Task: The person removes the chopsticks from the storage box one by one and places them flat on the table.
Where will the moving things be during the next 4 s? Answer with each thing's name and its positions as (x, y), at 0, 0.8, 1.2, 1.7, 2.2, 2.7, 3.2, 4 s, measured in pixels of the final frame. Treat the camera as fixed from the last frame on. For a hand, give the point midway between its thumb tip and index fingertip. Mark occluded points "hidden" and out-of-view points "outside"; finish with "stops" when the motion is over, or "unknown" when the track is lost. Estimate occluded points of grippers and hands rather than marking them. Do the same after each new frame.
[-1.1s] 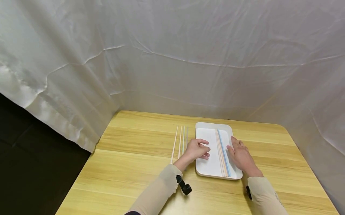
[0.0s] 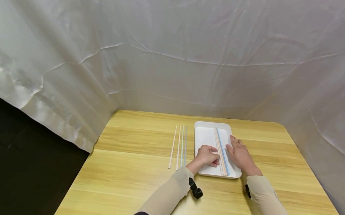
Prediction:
pale pink chopstick: (218, 152) (218, 152) (216, 151) (214, 151) (215, 152) (213, 152) (212, 150) (205, 142)
left hand: (220, 155) (219, 156) (218, 155) (216, 154) (216, 156) (216, 156) (215, 155) (207, 146)

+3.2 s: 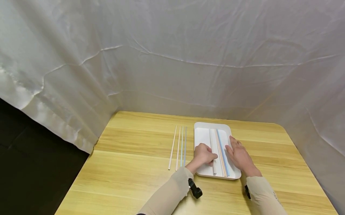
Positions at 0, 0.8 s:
pale pink chopstick: (212, 151) (205, 143)
left hand: (215, 156) (206, 147)

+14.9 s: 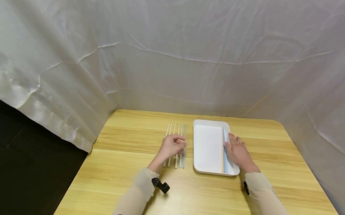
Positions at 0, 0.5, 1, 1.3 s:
left hand: (187, 142) (206, 147) (217, 152) (218, 155)

